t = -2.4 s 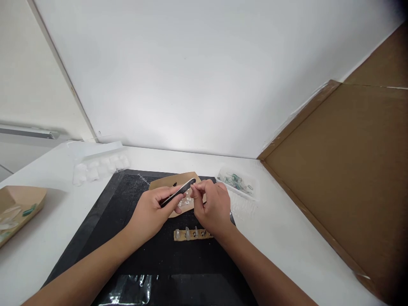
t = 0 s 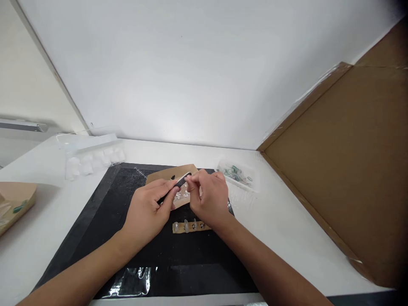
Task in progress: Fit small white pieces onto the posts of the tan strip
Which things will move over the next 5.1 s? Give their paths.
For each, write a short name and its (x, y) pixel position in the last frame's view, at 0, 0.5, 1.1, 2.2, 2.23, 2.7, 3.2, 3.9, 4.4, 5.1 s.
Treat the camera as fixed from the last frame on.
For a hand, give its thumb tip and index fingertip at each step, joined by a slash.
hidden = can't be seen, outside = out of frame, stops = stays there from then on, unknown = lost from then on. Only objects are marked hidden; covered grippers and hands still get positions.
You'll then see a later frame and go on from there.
black nail file: (174, 188) (176, 187) (175, 189) (170, 177) (171, 176) (176, 184) (163, 200) (161, 193) stops
tan strip with posts: (192, 226) (192, 226) (192, 226) (192, 226) (192, 226) (192, 226) (192, 226) (192, 226) (192, 226) (201, 225)
clear artificial nail tip: (187, 178) (186, 181) (184, 185) (191, 183) (191, 183) (189, 186) (190, 195) (193, 207) (194, 209) (207, 224)
left hand: (178, 189)/(185, 184) (176, 191)/(185, 183) (178, 191)/(185, 186) (169, 182)/(172, 171) (169, 182)/(172, 172) (172, 186)/(178, 182) (184, 193)/(191, 194) (190, 204)/(195, 202) (191, 203)/(190, 206) (188, 216)/(185, 231)
right hand: (189, 181)/(191, 189) (189, 182)/(191, 190) (187, 182)/(190, 191) (193, 181)/(194, 184) (194, 181)/(194, 183) (193, 185)/(199, 190) (191, 195)/(200, 201) (187, 214)/(204, 210) (188, 224)/(194, 204) (202, 240)/(209, 218)

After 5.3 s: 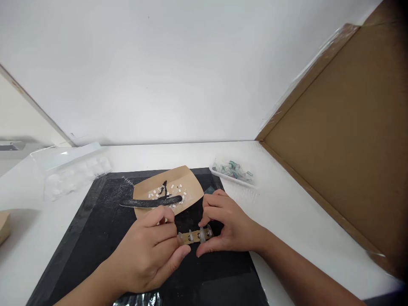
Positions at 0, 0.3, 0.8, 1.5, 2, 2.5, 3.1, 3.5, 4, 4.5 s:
tan strip with posts: (194, 236) (195, 236) (196, 236) (196, 236) (195, 236) (195, 237) (203, 234) (203, 235) (204, 235) (202, 239)
left hand: (181, 243)/(188, 252) (185, 247)/(181, 263) (185, 253)/(176, 266) (186, 256)/(175, 266) (187, 254)/(176, 264) (187, 256)/(177, 263) (201, 246)/(203, 240) (203, 242)/(202, 242) (199, 242)/(203, 238) (201, 249)/(204, 235)
right hand: (197, 254)/(204, 227) (197, 253)/(205, 226) (198, 254)/(206, 227) (197, 253)/(206, 228) (198, 255)/(204, 228) (198, 256)/(204, 229) (206, 239)/(206, 220) (206, 232)/(207, 217) (207, 238)/(209, 221) (211, 253)/(206, 225)

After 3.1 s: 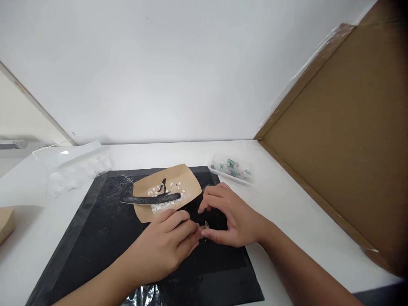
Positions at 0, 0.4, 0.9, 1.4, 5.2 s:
left hand: (198, 240)/(200, 235) (200, 237)/(199, 237) (196, 237)/(200, 233) (198, 244)/(201, 230) (188, 255)/(176, 255)
right hand: (202, 234)/(203, 216) (203, 227)/(205, 213) (204, 233)/(206, 216) (208, 248)/(203, 221) unknown

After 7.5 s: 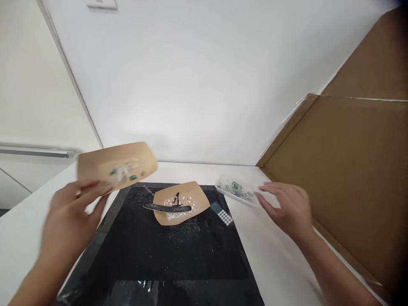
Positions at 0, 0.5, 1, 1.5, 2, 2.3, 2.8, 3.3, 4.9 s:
paper tray for green and clear nail tips: (117, 169) (162, 167) (168, 173) (171, 177) (171, 177) (171, 175) (182, 178) (200, 195) (262, 171)
left hand: (109, 194)/(112, 189) (149, 181)/(152, 179) (152, 185)/(154, 182) (154, 187)/(154, 185) (155, 190)/(156, 190) (153, 187)/(155, 186) (156, 195)/(164, 193) (166, 209)/(179, 207) (164, 206)/(171, 187)
right hand: (261, 192)/(263, 190) (219, 197)/(205, 183) (211, 204)/(201, 193) (215, 198)/(207, 194) (244, 180)/(237, 182) (242, 181)/(236, 177) (219, 191)/(219, 175) (218, 197)/(217, 183) (273, 180)/(293, 167)

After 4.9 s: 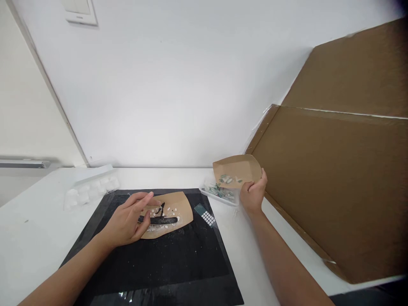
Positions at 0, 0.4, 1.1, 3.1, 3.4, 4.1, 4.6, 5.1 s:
paper tray for green and clear nail tips: (237, 173) (240, 170) (192, 189) hidden hidden hidden hidden hidden
left hand: (147, 212)/(153, 192) (147, 211)/(157, 198) (159, 210)/(156, 185) unknown
right hand: (248, 180)/(263, 168) (251, 177)/(261, 164) (213, 192)/(221, 177) (232, 186)/(227, 185) (236, 200)/(220, 188) (224, 193)/(219, 191) (225, 184)/(222, 185) (224, 183)/(224, 186)

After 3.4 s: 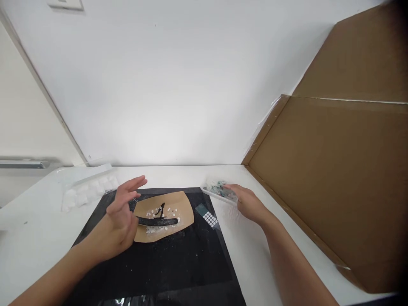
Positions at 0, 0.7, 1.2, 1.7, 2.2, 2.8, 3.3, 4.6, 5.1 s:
right hand: (241, 199)/(223, 186) (227, 192)/(221, 190) (228, 183)/(225, 183) (227, 182)/(227, 185) (222, 183)/(221, 180) (206, 199)/(203, 203) (199, 209)/(189, 203) (176, 221)/(175, 222) (178, 216)/(179, 217)

